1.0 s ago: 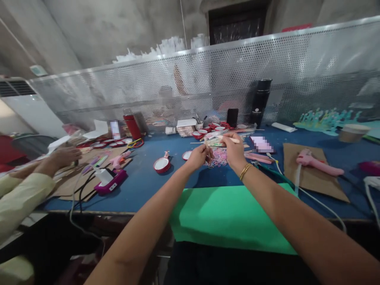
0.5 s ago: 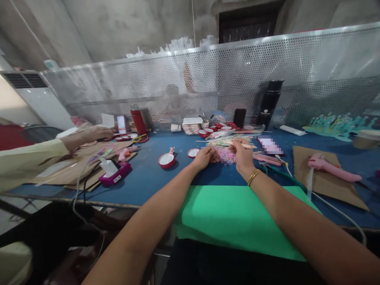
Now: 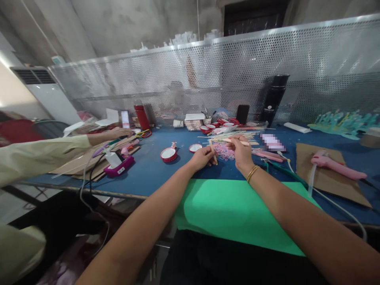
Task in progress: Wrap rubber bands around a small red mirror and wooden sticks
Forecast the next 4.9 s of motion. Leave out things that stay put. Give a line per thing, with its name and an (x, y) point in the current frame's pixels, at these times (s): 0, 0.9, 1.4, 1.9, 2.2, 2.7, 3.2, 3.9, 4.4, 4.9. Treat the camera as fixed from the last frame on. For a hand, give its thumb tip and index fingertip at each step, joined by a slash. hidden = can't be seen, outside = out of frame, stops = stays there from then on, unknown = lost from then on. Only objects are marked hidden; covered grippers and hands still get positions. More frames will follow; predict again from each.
wooden-handled hook tool: (239, 142) (232, 144) stops
right hand: (232, 140)/(230, 139) (224, 142)/(225, 145) stops

